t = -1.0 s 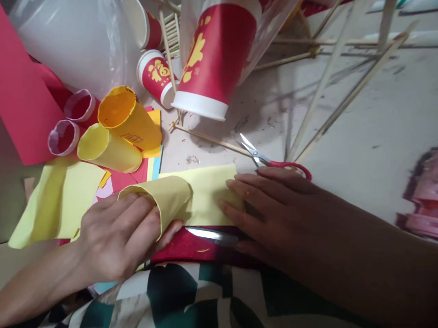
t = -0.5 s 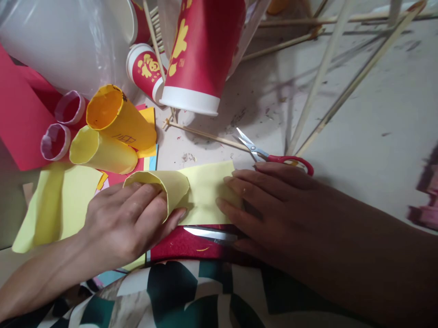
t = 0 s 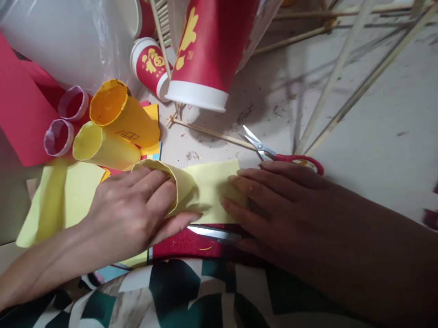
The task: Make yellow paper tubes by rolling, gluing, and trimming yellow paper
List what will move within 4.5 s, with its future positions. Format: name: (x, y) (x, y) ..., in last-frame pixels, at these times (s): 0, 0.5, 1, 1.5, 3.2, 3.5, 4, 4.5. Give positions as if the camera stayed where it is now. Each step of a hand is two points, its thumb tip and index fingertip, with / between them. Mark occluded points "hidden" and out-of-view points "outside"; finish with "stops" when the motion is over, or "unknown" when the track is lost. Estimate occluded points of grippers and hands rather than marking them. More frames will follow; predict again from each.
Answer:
yellow paper tube: (171, 185) (167, 183) (156, 177) hidden (187, 242) (186, 250) (186, 258) (196, 252)
yellow paper strip with cutout: (209, 192) (209, 192) (209, 192) (209, 192) (168, 211) (166, 221) (167, 230) (168, 230)
left hand: (194, 211)/(167, 204) (191, 218)/(166, 201) (186, 213)/(176, 204) (114, 179)/(121, 170) (161, 202)/(159, 210) (163, 200)/(160, 213) (164, 203)/(163, 216) (167, 202)/(170, 209)
right hand: (231, 231)/(222, 205) (235, 231)/(225, 207) (173, 208)/(151, 191) unknown

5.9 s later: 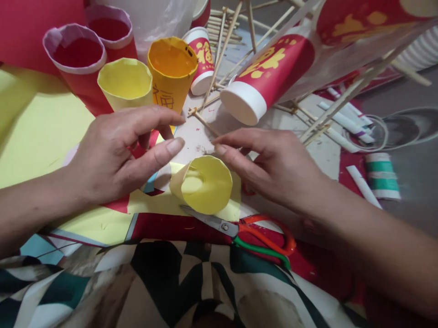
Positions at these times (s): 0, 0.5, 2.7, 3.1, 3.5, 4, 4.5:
yellow paper tube: (203, 185) (203, 185) (184, 187) (186, 187) (185, 192) stops
left hand: (181, 148)/(182, 124) (146, 144)/(151, 55) unknown
right hand: (218, 150)/(211, 155) (197, 164)/(199, 168) (186, 204)/(182, 196) (183, 198)/(194, 213) (205, 208)/(197, 182) (154, 205)/(155, 149) (245, 198)/(236, 181)

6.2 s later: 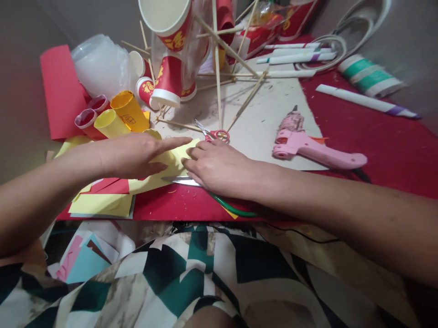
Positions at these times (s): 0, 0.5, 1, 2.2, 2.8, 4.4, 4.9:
yellow paper tube: (159, 150) (154, 155) (154, 155) (123, 111) (127, 118) (160, 157) (171, 162)
yellow paper strip with cutout: (170, 167) (170, 167) (170, 167) (157, 141) (164, 166) (153, 122) (158, 128)
left hand: (158, 164)/(185, 140) (133, 132)/(133, 126) unknown
right hand: (188, 169)/(189, 168) (187, 165)/(191, 164) (183, 147)/(185, 150) (169, 104)/(185, 105) (175, 152)/(185, 151) (190, 118)/(183, 144) (184, 132)/(196, 152)

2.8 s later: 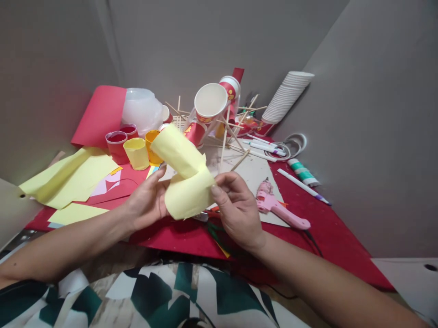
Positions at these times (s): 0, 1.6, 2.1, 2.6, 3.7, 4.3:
yellow paper tube: (178, 151) (192, 185) (194, 192) (191, 205) (196, 217) (199, 214)
yellow paper strip with cutout: (189, 193) (190, 159) (188, 163) (177, 166) (179, 219) (178, 220)
right hand: (211, 185)/(212, 186) (221, 166)/(207, 180) (210, 172)/(212, 189) (204, 177)/(208, 194) (206, 217)/(187, 204) (212, 212)/(192, 200)

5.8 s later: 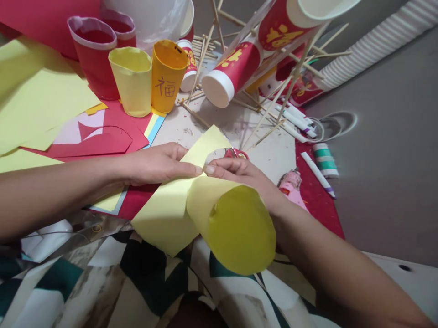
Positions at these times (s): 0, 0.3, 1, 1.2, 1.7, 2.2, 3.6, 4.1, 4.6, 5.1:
yellow paper tube: (231, 220) (219, 212) (266, 103) (238, 113) (249, 116) (207, 107) (219, 145) (214, 150) (218, 134) (219, 132)
yellow paper strip with cutout: (174, 205) (161, 205) (213, 92) (191, 107) (196, 120) (171, 104) (192, 118) (198, 121) (192, 107) (188, 124)
left hand: (207, 175)/(205, 187) (206, 174)/(202, 178) (189, 105)/(201, 131) (201, 128)/(210, 141) (196, 128)/(207, 133) (184, 133)/(199, 128) (200, 131)/(213, 137) (201, 128)/(217, 136) (197, 125)/(202, 136) (190, 143)/(207, 149)
right hand: (203, 169)/(212, 185) (202, 172)/(212, 185) (252, 122)/(253, 131) (234, 126)/(237, 137) (248, 136)/(244, 144) (264, 136)/(251, 165) (231, 163)/(233, 165) unknown

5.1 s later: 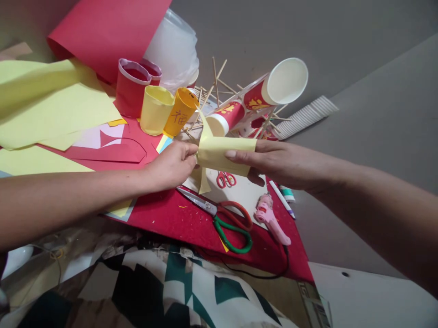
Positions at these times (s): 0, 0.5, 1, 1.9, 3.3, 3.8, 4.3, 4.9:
yellow paper tube: (227, 155) (226, 156) (227, 153) (230, 151) (236, 136) (236, 157) (216, 172) (206, 147)
yellow paper strip with cutout: (203, 146) (202, 145) (202, 143) (204, 143) (219, 185) (269, 147) (227, 151) (227, 153)
left hand: (202, 160)/(215, 166) (203, 164)/(215, 160) (199, 160)/(198, 157) (203, 157)/(202, 167) (215, 149)/(219, 146) (217, 145)/(218, 150) (210, 164)/(208, 163) (203, 152)/(205, 155)
right hand: (220, 158)/(233, 171) (221, 156)/(228, 170) (222, 149)/(225, 166) (228, 145)/(227, 162) (254, 169)/(230, 174) (242, 166)/(230, 165) (219, 169)/(210, 169) (225, 172)/(222, 175)

